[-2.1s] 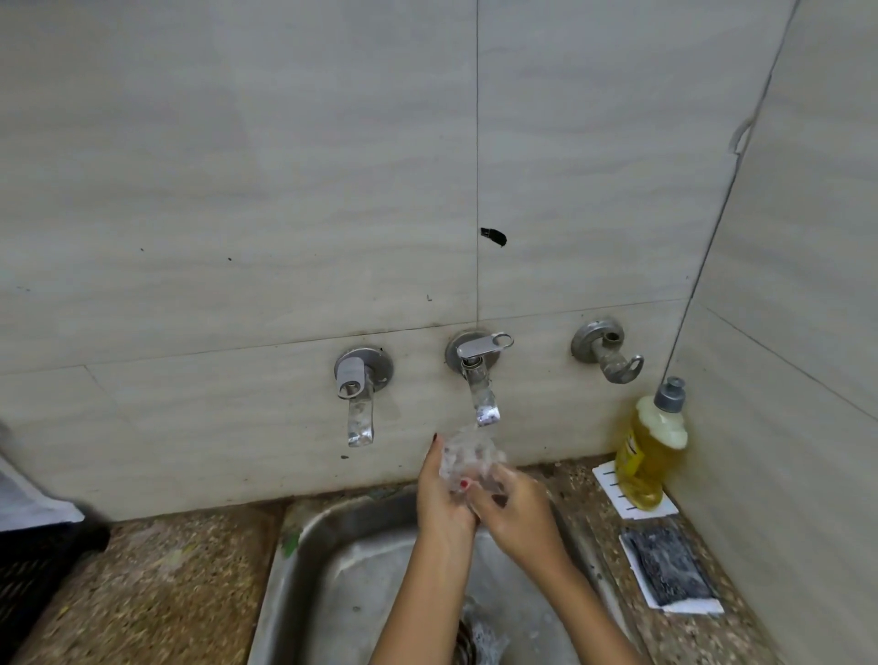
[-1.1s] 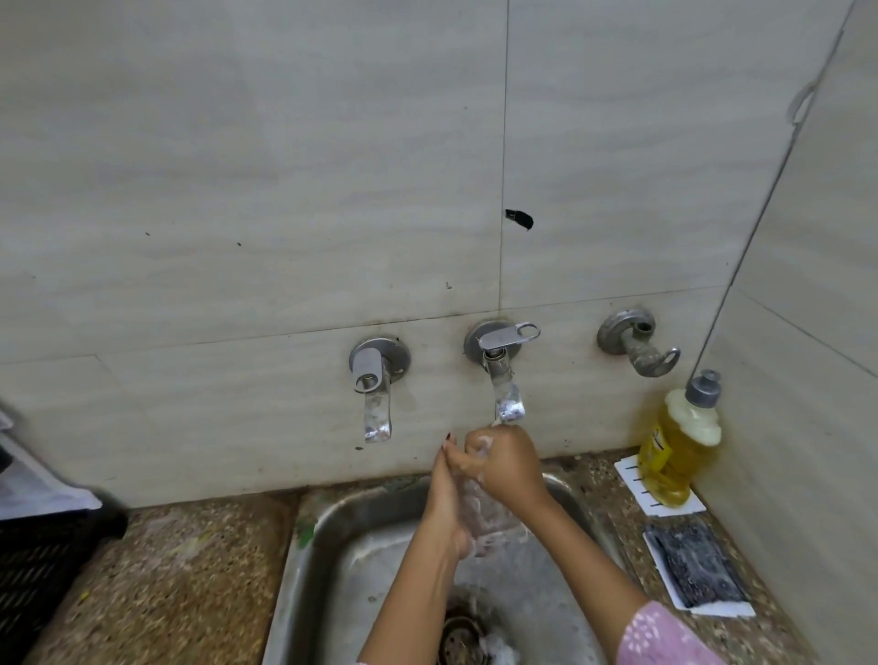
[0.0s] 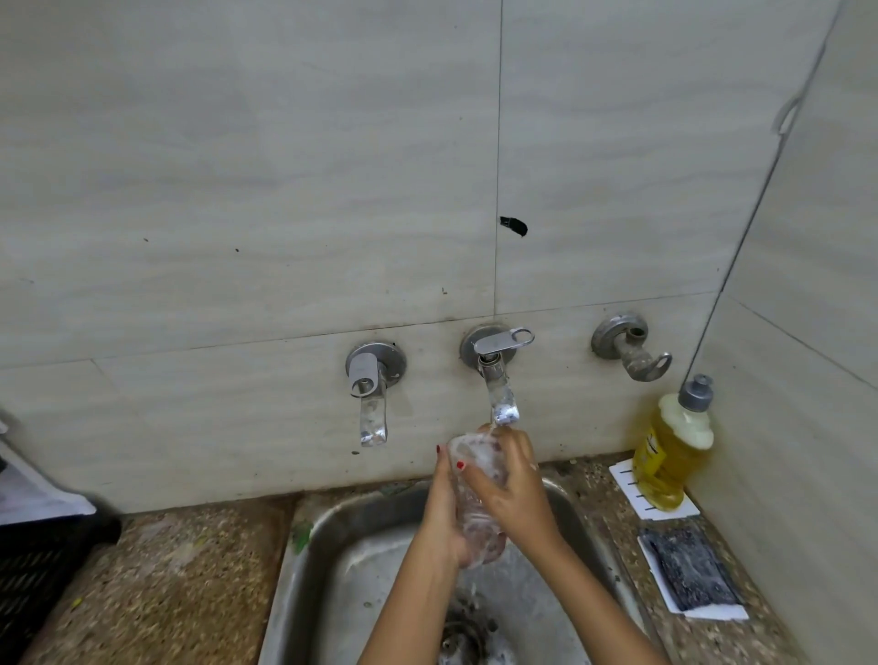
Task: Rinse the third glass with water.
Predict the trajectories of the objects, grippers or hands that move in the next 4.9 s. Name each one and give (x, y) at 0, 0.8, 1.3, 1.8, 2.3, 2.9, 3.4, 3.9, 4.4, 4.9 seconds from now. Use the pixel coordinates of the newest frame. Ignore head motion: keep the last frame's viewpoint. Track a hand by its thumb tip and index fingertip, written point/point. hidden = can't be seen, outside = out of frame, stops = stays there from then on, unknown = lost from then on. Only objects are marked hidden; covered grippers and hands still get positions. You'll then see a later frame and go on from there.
clear glass mug: (477, 494) (522, 480) (511, 470) (508, 464) (488, 489) (462, 460) (496, 480) (470, 489) stops
left hand: (463, 437)/(514, 465) (510, 427)/(514, 434) (502, 400)/(498, 392) (504, 437)/(500, 426) (488, 455)/(495, 443) (439, 434)/(479, 445) (473, 439)/(479, 444) (469, 475)/(482, 498) (446, 448)/(455, 462) (438, 464)/(461, 465)
right hand: (457, 461)/(471, 439) (526, 445)/(508, 454) (537, 448)/(520, 459) (526, 430)/(519, 446) (510, 461)/(515, 477) (443, 491)/(435, 483) (478, 464)/(479, 455) (458, 460)/(480, 489) (476, 479)/(451, 483) (464, 476)/(465, 472)

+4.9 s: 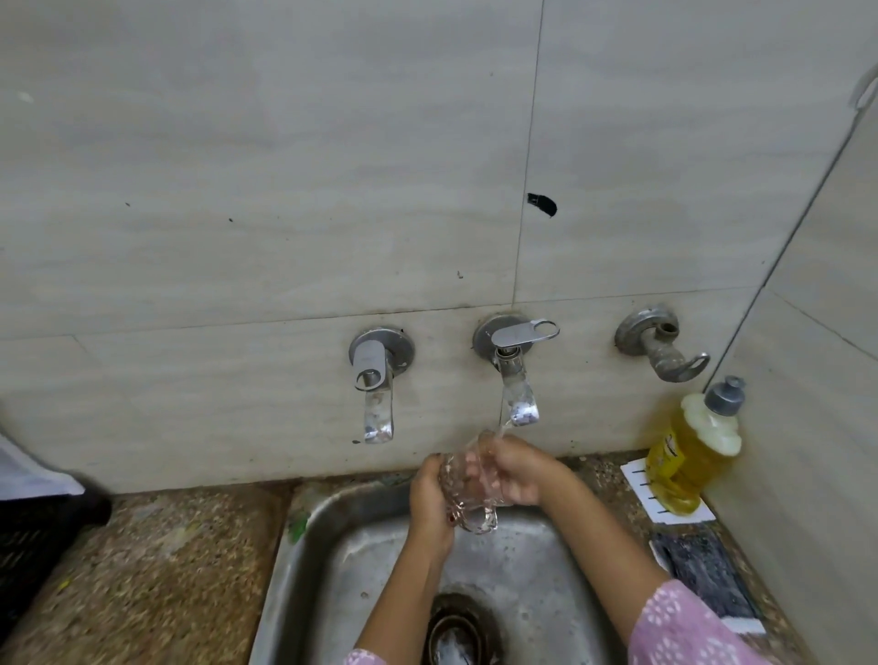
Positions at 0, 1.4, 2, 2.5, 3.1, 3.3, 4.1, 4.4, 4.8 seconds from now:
clear glass mug: (471, 487) (472, 477) (480, 482) (492, 466) (487, 483) (485, 485) (476, 491) (493, 482) (476, 497)
left hand: (441, 459)/(466, 461) (464, 444)/(492, 470) (475, 465)/(466, 435) (507, 486)/(501, 485) (480, 458)/(496, 466) (475, 453)/(494, 473) (470, 457)/(490, 482) (482, 460)/(497, 500) (476, 465)/(494, 488)
right hand: (470, 474)/(471, 471) (492, 460)/(469, 467) (503, 443)/(487, 443) (518, 449)/(483, 451) (510, 443)/(497, 459) (514, 446)/(500, 467) (494, 470)/(486, 464) (514, 469)/(492, 490) (494, 462)/(487, 461)

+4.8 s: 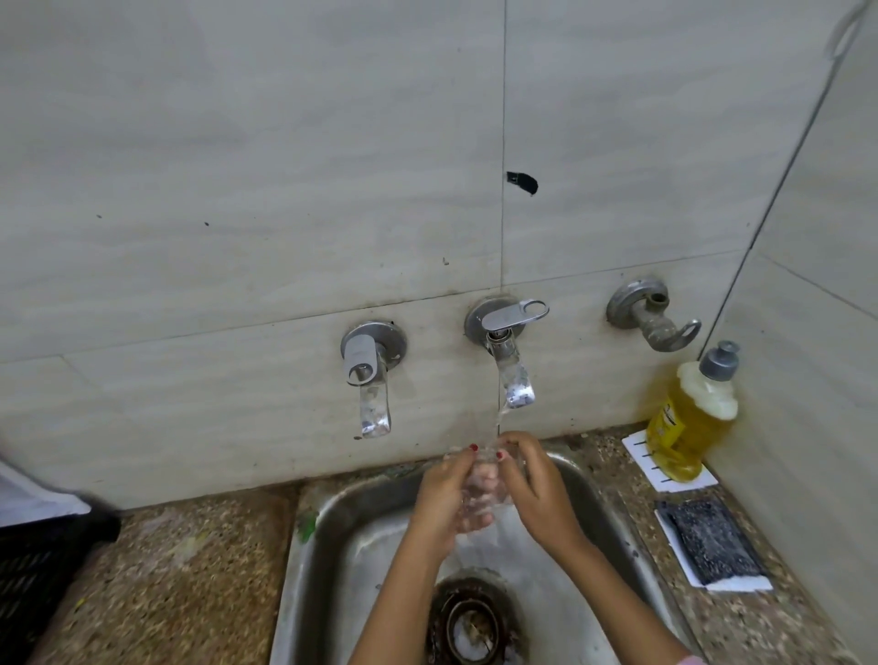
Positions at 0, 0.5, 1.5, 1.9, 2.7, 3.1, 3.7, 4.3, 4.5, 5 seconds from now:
clear glass mug: (481, 480) (475, 481) (501, 457) (486, 457) (488, 442) (488, 438) (486, 439) (494, 464) (494, 460) (488, 455)
left hand: (479, 449)/(499, 470) (460, 450)/(475, 468) (527, 485)/(511, 491) (521, 503)/(470, 430) (494, 469)/(490, 399) (486, 481)/(493, 404) (482, 476)/(482, 400) (487, 438)/(503, 462) (482, 432)/(502, 455) (482, 453)/(477, 442)
right hand: (497, 444)/(489, 444) (472, 460)/(480, 441) (510, 447)/(476, 465) (500, 445)/(468, 449) (474, 458)/(447, 461) (471, 494)/(453, 477) (464, 454)/(451, 466) (503, 442)/(488, 455) (500, 443)/(475, 452) (540, 412)/(548, 391)

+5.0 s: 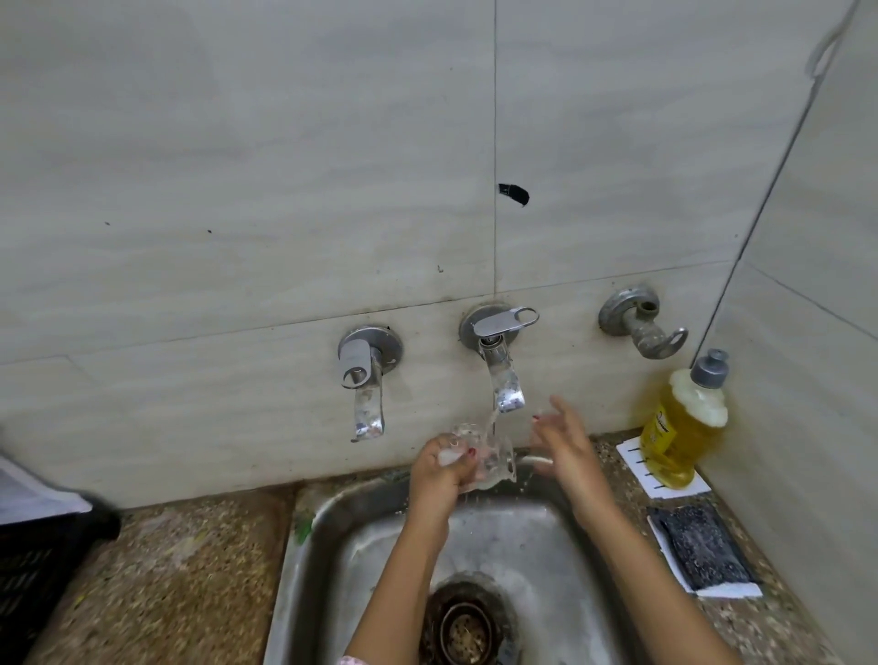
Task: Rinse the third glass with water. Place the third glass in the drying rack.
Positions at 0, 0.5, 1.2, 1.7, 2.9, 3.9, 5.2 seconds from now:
clear glass mug: (481, 459) (507, 466) (480, 487) (467, 554) (178, 656) outside outside
chrome tap lever handle: (505, 322) (498, 324) (491, 332) (486, 338) stops
left hand: (476, 457)/(470, 447) (485, 506)/(497, 499) (475, 510)/(483, 497) (457, 579)/(457, 565) outside outside outside
right hand: (533, 418)/(541, 397) (498, 325)/(508, 304) (499, 364)/(475, 351) (468, 591)/(499, 489) (188, 612)/(201, 581) outside outside

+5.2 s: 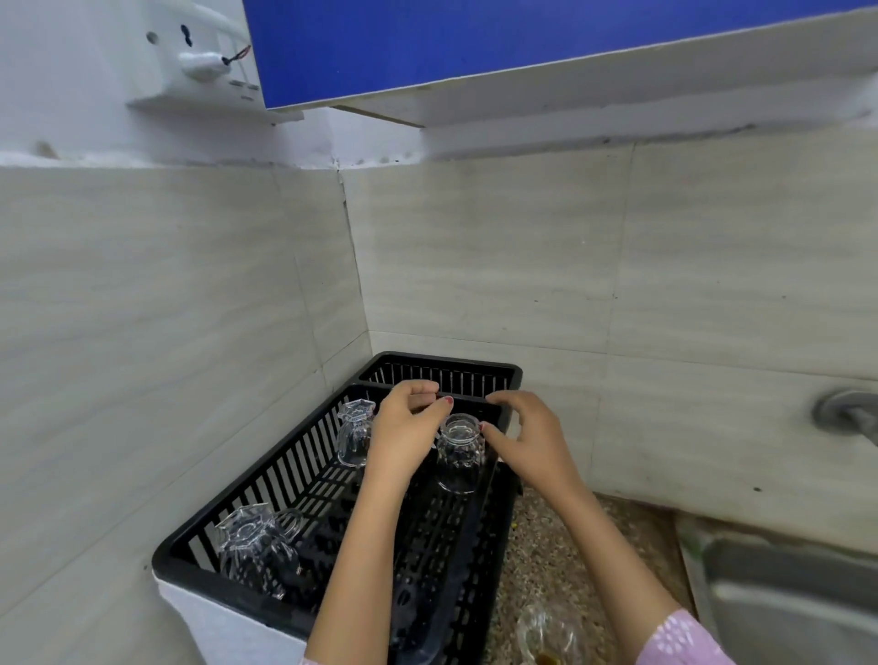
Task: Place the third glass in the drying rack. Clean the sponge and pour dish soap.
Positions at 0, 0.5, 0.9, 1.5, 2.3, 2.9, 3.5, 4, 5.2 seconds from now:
left hand: (446, 392)/(441, 381) (627, 423)/(622, 395) outside outside outside outside outside outside outside
right hand: (480, 421)/(484, 394) (691, 457)/(701, 427) outside outside outside outside outside outside outside

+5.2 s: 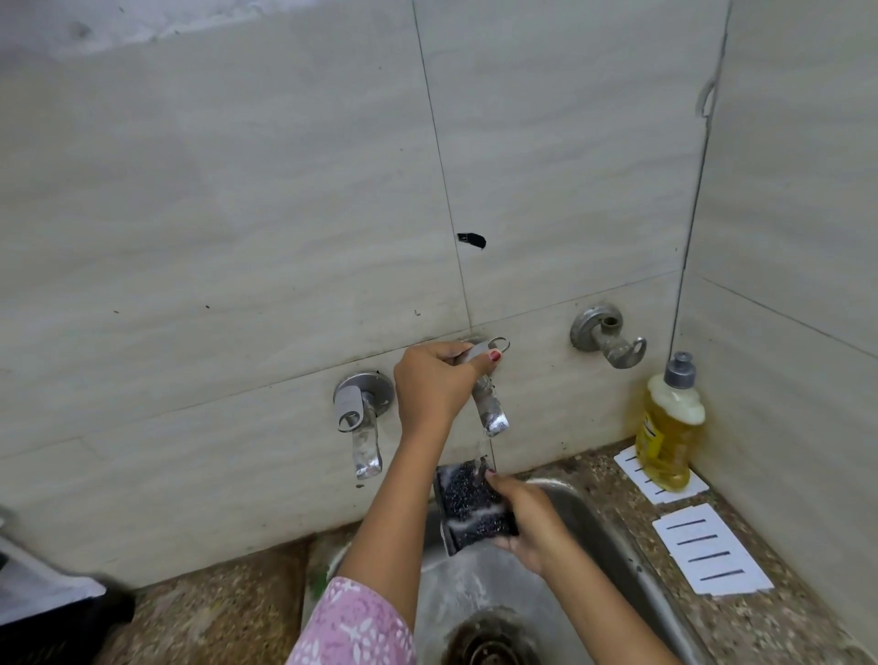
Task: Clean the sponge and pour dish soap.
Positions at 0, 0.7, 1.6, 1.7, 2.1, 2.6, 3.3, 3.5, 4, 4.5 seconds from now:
black scrub sponge: (475, 505) (478, 467) (507, 501) (505, 502) (508, 494) (482, 489) (507, 518) (491, 520) (480, 521) (481, 470)
left hand: (495, 348)/(470, 340) (494, 349)/(471, 341) (445, 443)/(443, 422) (453, 459)/(450, 440) (446, 484)/(441, 474) (464, 477)/(497, 481) (490, 491)/(515, 504) (483, 490)/(497, 500) (459, 505)/(480, 509) (477, 463)/(485, 463)
right hand: (481, 482)/(472, 486) (473, 490)/(479, 451) (505, 493)/(506, 487) (504, 488)/(504, 486) (515, 478)/(515, 480) (525, 474)/(522, 446) (568, 455)/(570, 431) (561, 458)/(561, 433) (557, 441)/(556, 416) (558, 399)/(554, 373)

